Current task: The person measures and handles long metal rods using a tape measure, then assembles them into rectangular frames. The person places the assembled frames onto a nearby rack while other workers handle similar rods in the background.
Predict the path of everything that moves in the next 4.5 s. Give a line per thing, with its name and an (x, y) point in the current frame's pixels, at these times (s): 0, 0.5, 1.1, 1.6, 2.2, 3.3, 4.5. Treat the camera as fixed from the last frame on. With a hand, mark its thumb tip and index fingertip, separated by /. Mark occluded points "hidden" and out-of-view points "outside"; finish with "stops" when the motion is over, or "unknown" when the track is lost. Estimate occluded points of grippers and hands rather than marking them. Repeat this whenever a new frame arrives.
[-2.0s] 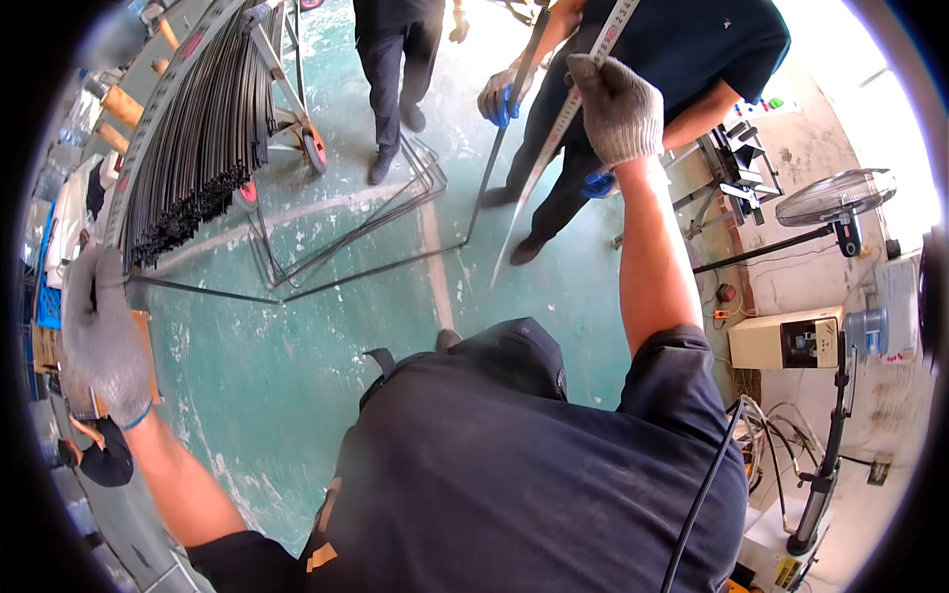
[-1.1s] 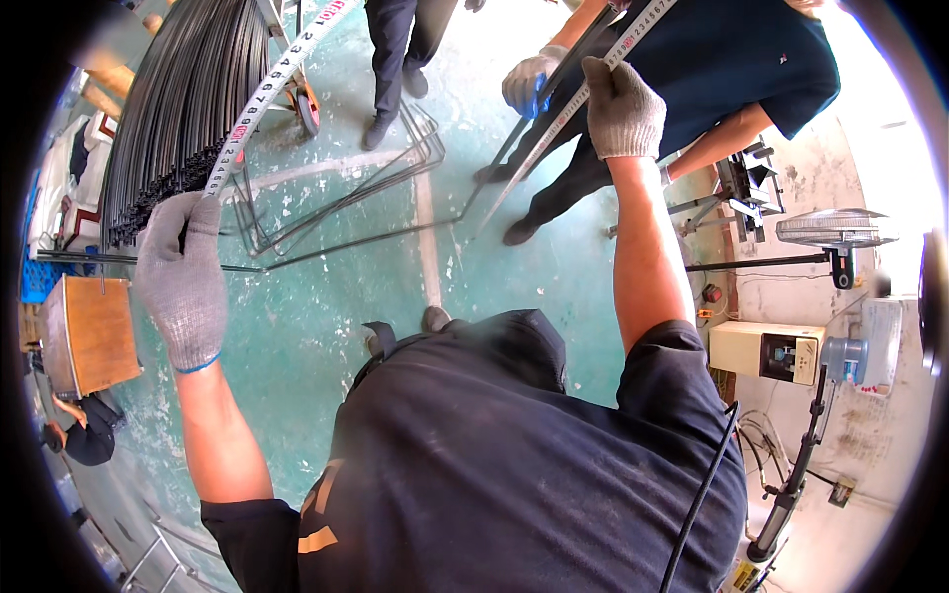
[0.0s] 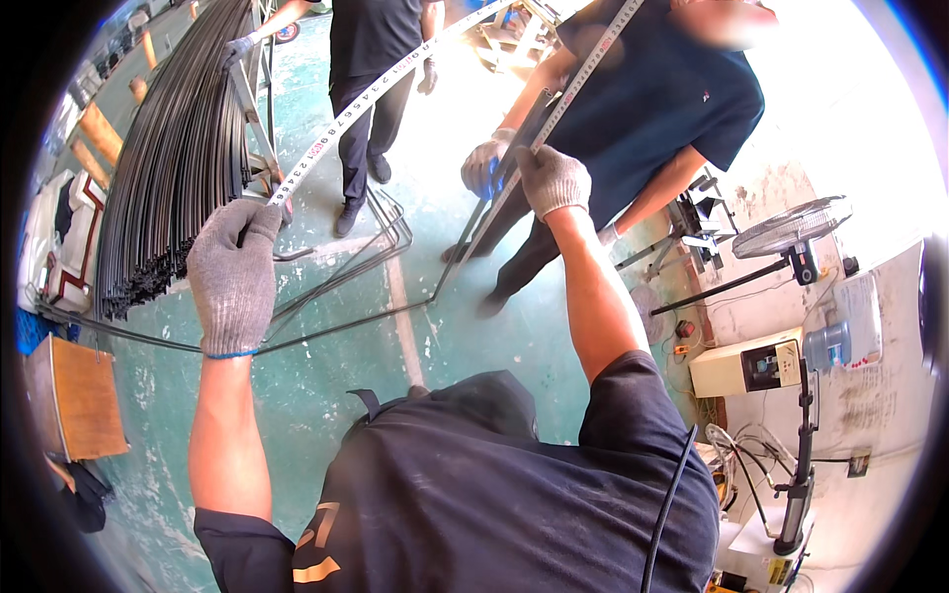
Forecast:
tape measure with white blade and green case: (350, 114) (348, 121) (350, 127) (351, 137) (353, 141) (68, 409) hidden
left hand: (272, 206)/(267, 216) (276, 208)/(265, 217) (276, 217)/(268, 227) (276, 221)/(268, 233) (277, 225)/(268, 235) (109, 486)/(115, 491) (75, 455)/(80, 460)
right hand: (522, 150)/(530, 162) (520, 145)/(529, 157) (515, 148)/(525, 159) (512, 150)/(521, 158) (512, 151)/(521, 158) (148, 279)/(178, 265) (88, 321)/(99, 311)

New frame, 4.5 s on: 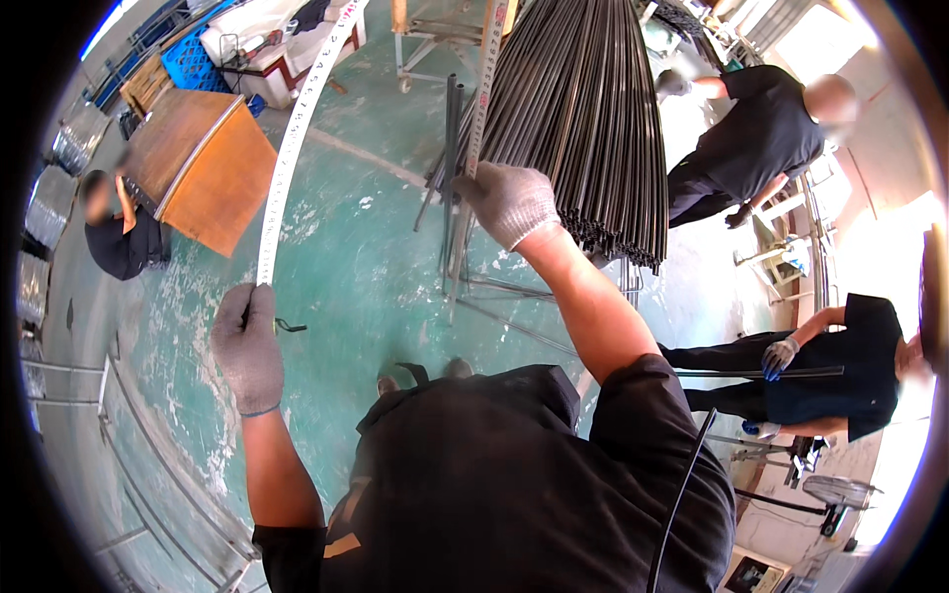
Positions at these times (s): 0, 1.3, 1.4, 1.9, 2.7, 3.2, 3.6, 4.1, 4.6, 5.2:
tape measure with white blade and green case: (295, 136) (318, 119) (318, 119) (326, 118) (327, 118) (328, 119) (330, 118) (328, 118) (327, 107) (332, 107)
left hand: (261, 293)/(263, 302) (254, 261)/(252, 270) (255, 261)/(253, 269) (257, 256)/(255, 269) (262, 256)/(259, 268) (261, 254)/(256, 266) (264, 252)/(261, 263) (262, 255)/(258, 265) (276, 258)/(279, 278) (325, 237)/(329, 261)
right hand: (461, 184)/(477, 187) (462, 159)/(479, 161) (462, 159)/(479, 161) (463, 159)/(481, 162) (463, 159)/(481, 161) (463, 159)/(483, 163) (462, 158)/(485, 164) (461, 159)/(483, 163) (503, 199)/(514, 198) (681, 421)/(710, 397)

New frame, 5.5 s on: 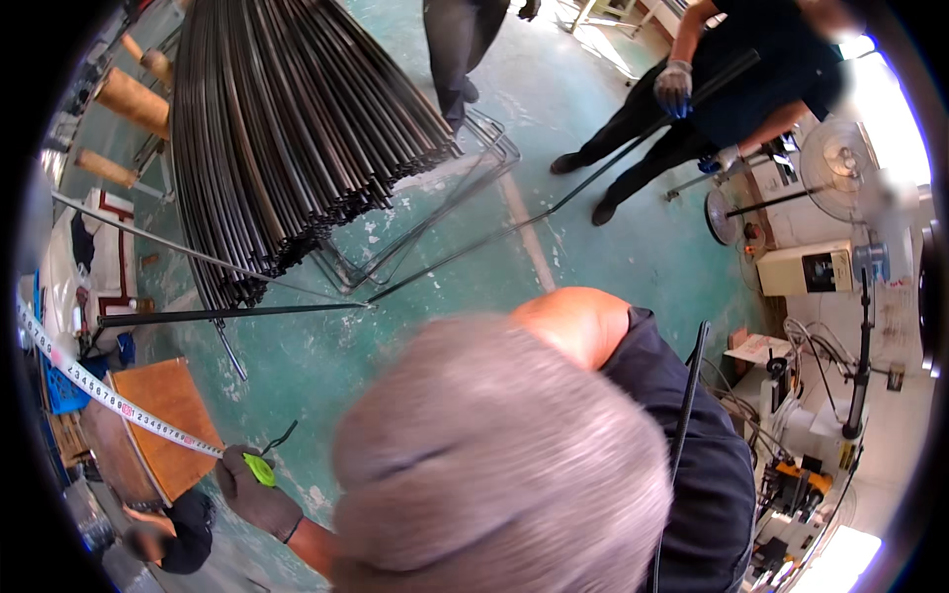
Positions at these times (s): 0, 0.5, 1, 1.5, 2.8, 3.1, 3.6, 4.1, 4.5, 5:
tape measure with white blade and green case: (126, 409) (133, 451) (208, 504) (443, 274) (639, 45) (643, 37) (639, 40) (628, 43) (624, 48) (620, 47)
left hand: (227, 448)/(245, 452) (243, 474)/(260, 473) (291, 509)/(309, 510) (402, 420)/(401, 430) (625, 69)/(604, 77) (625, 58)/(608, 62) (639, 52)/(621, 60) (629, 57)/(613, 63) stops
right hand: outside (286, 220)/(304, 131) (374, 373)/(370, 358) (656, 264)/(659, 271) (733, 100)/(735, 114) (728, 95)/(728, 110) (725, 84)/(724, 97) (717, 77)/(718, 90) (715, 74)/(717, 87) (713, 73)/(714, 82)

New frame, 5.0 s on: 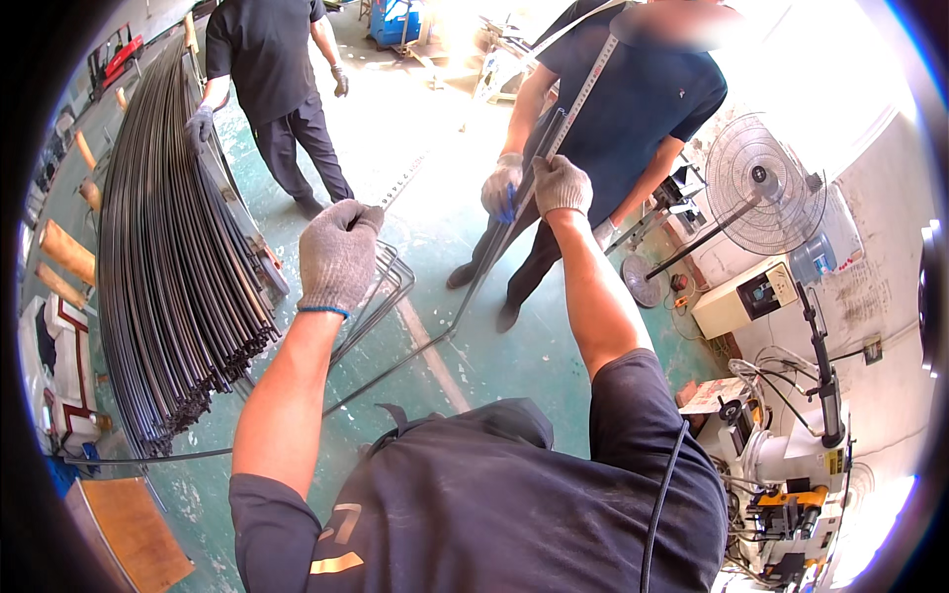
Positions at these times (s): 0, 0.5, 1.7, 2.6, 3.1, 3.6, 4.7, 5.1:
tape measure with white blade and green case: (403, 182) (402, 183) (386, 235) outside hidden hidden outside outside
left hand: (376, 211)/(368, 221) (377, 209)/(367, 223) (335, 306)/(329, 311) (313, 516)/(312, 518) outside outside outside outside
right hand: (539, 158)/(547, 167) (536, 158)/(547, 168) (519, 220)/(529, 229) (352, 344)/(371, 340) (324, 482)/(338, 467) (323, 544)/(330, 528) (349, 559)/(350, 542) (352, 556)/(350, 542)

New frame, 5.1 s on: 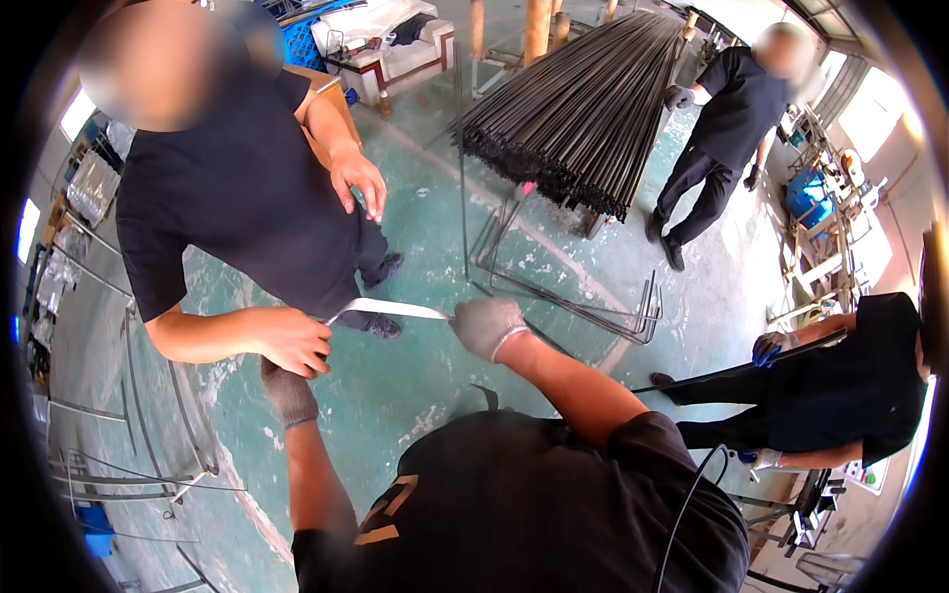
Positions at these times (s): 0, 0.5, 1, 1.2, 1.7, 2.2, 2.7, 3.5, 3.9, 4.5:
tape measure with white blade and green case: (389, 307) (366, 273) (335, 229) (345, 235) (458, 92) stops
left hand: (276, 346)/(279, 330) (309, 316)/(323, 307) (348, 359)/(354, 359) (374, 380)/(379, 380) (395, 443)/(396, 444) (411, 413)/(408, 414) (408, 404)/(407, 407) (424, 420)/(419, 420) stops
right hand: (455, 323)/(466, 322) (461, 257)/(475, 260) (427, 257)/(438, 254) (440, 277)/(455, 273) (584, 398)/(592, 398) (578, 466)/(581, 462) (800, 366)/(825, 358) (828, 338)/(850, 324) stops

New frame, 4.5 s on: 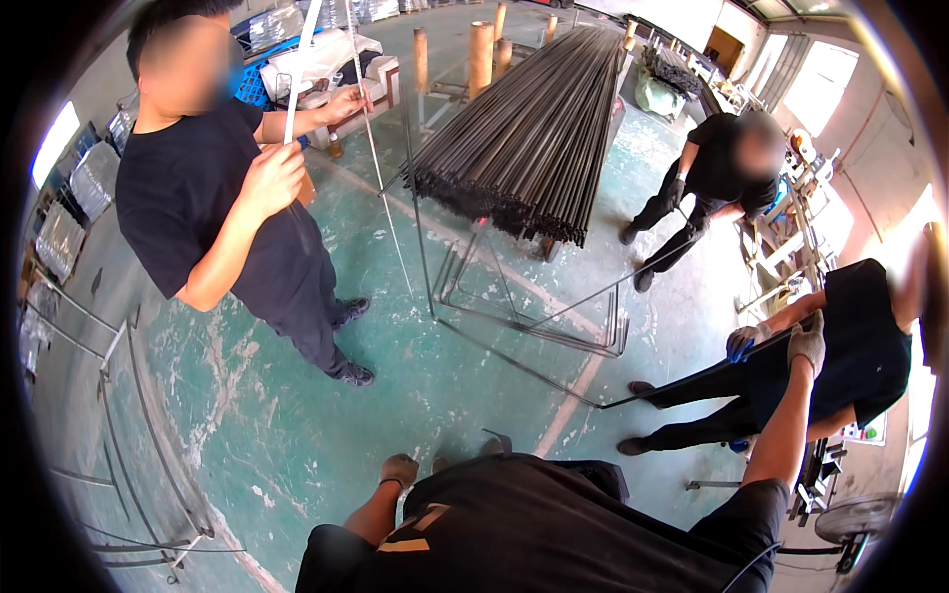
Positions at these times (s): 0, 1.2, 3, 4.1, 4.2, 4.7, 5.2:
left hand: (414, 463)/(411, 464) (416, 474)/(414, 476) (366, 468)/(370, 467) (371, 462)/(371, 465) (370, 465)/(370, 469) (384, 478)/(383, 482) (374, 480)/(373, 481)
right hand: (801, 325)/(820, 306) (577, 434)/(578, 436) (546, 437)/(548, 437) (548, 436)/(550, 438) (549, 437)/(550, 439) (547, 440)/(548, 442) (541, 453)/(542, 456)

